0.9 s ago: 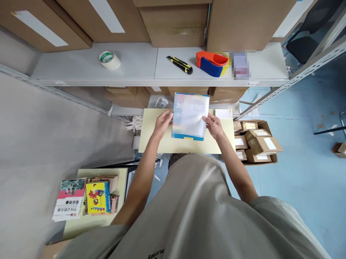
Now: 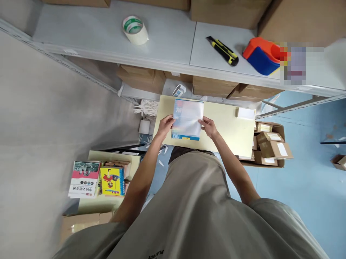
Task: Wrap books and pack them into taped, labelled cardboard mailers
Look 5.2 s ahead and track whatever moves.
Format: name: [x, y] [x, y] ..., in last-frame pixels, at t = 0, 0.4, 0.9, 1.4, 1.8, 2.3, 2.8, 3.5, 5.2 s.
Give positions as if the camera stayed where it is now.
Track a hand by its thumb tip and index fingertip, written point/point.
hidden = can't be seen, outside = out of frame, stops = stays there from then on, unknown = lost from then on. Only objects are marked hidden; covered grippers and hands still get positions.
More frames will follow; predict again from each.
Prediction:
blue book in translucent white wrap: [188, 119] [170, 113] stops
brown cardboard mailer box with white labels: [84, 225] [84, 225] [84, 225] [84, 225] [84, 225] [84, 225] [95, 244] outside [214, 136]
left hand: [176, 119]/[176, 116] [161, 116]/[162, 112] [161, 116]/[162, 114] [145, 138]/[145, 133] [135, 184]/[136, 180] [110, 237]/[114, 231] outside outside [178, 130]/[177, 130]

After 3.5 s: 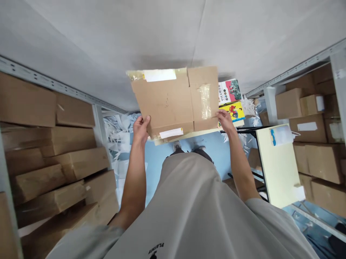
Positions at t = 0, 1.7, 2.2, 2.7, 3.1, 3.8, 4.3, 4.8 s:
brown cardboard mailer box with white labels: [176, 102] [299, 175] [301, 176] [300, 173] [300, 170] [300, 172] [299, 172] [294, 171]
left hand: [150, 116]/[149, 116] [294, 149]/[291, 148] [311, 163]/[305, 160] [317, 163]/[303, 158] [310, 163]/[300, 153] [309, 161]/[317, 155] [318, 166]/[308, 161] [318, 165]/[305, 160]
right hand: [215, 113]/[217, 112] [311, 200]/[305, 198] [315, 196]/[303, 188] unknown

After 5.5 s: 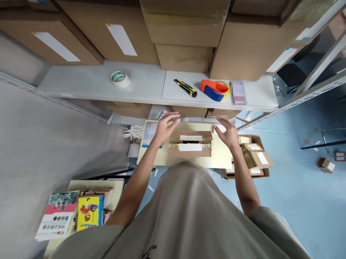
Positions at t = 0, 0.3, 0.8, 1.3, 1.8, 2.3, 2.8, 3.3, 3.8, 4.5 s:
orange and blue tape dispenser: [215, 90] [214, 88] [209, 104] [186, 128] [171, 139] [168, 143] [174, 138] [160, 138] [160, 140] [165, 146]
left hand: [180, 120]/[180, 116] [201, 105]/[201, 100] [200, 124]/[199, 120] [184, 143]/[185, 141] [148, 133]/[161, 131] [159, 136]/[161, 138] [161, 137]/[166, 140] [170, 139]/[173, 145] [171, 139]/[178, 145] [181, 153]/[182, 137]
right hand: [213, 125]/[214, 119] [210, 95]/[215, 88] [201, 109]/[210, 107] [181, 136]/[187, 129] [169, 148]/[182, 140] [163, 150]/[179, 144] [165, 143]/[184, 142] [152, 143]/[172, 142] [153, 143]/[171, 144] [159, 151]/[174, 149]

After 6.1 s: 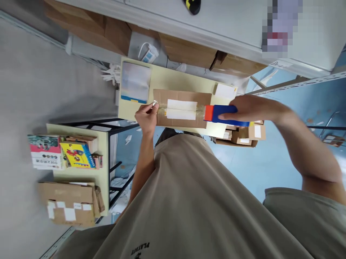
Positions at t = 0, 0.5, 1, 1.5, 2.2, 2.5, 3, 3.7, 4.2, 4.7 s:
brown cardboard mailer box with white labels: [182, 109] [176, 109] [176, 109] [183, 111] [183, 111] [183, 110] [184, 110] [185, 108] [182, 94] [181, 101]
orange and blue tape dispenser: [223, 114] [231, 114] [216, 116] [234, 99] outside outside outside stops
left hand: [156, 104]/[156, 104] [153, 103]/[152, 103] [153, 103]/[153, 103] [188, 86]/[185, 71] [221, 50]/[233, 12] [173, 84]/[167, 65] [160, 109]/[158, 104] [154, 101]/[158, 108] [156, 115]/[159, 112] [160, 90]/[161, 89]
right hand: [218, 119]/[234, 120] [225, 117]/[236, 118] [211, 120]/[215, 121] [233, 105]/[239, 108] [226, 5]/outside [227, 15]/outside [199, 114]/[209, 104] [204, 110]/[202, 116] [195, 122]/[197, 121] [203, 101]/[203, 101]

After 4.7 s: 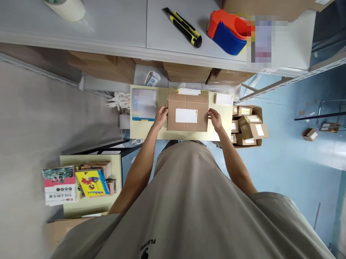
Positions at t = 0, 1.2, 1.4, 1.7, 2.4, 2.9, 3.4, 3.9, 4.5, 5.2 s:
blue book in translucent white wrap: [144, 105] [144, 105] [143, 105] [146, 104] [140, 101] [115, 67] [193, 100] [190, 109] [186, 115] [184, 113]
left hand: [169, 106]/[169, 105] [135, 110]/[144, 111] [129, 109]/[130, 109] [141, 109]/[135, 104] [146, 111]/[147, 106] [125, 78]/[119, 47] [179, 90]/[189, 88] [173, 105]/[181, 101] [174, 112]/[183, 109] [176, 120]/[180, 112]
right hand: [209, 108]/[208, 109] [206, 104]/[205, 96] [150, 113]/[151, 105] [145, 105]/[152, 105] [144, 104]/[144, 104] [150, 80]/[147, 78] [198, 89]/[189, 88] [190, 101]/[183, 101] [194, 109]/[186, 110] [198, 110]/[195, 110]

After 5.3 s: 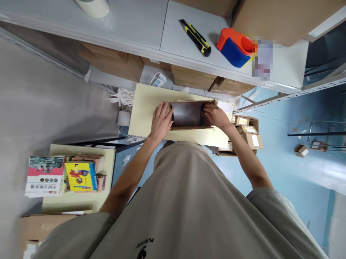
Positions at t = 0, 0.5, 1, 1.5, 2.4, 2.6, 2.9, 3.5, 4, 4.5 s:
brown cardboard mailer box with white labels: [190, 115] [190, 107] [189, 112] [189, 114] [189, 117] stops
strip of old clear packing tape: hidden hidden hidden hidden hidden hidden hidden [203, 125] [202, 126] [174, 120]
left hand: [176, 122]/[176, 110] [175, 125]/[169, 109] [176, 115]/[166, 103] [173, 111]/[171, 106] [174, 116]/[171, 109] [197, 123]/[194, 123] [206, 126]/[204, 127] [201, 127]/[202, 128] [200, 127]/[201, 128] [153, 118]/[151, 120]
right hand: [207, 112]/[202, 111] [206, 102]/[207, 89] [203, 102]/[204, 105] [206, 117]/[206, 111] [206, 124]/[203, 127] [204, 126]/[203, 126] [206, 128]/[203, 128] stops

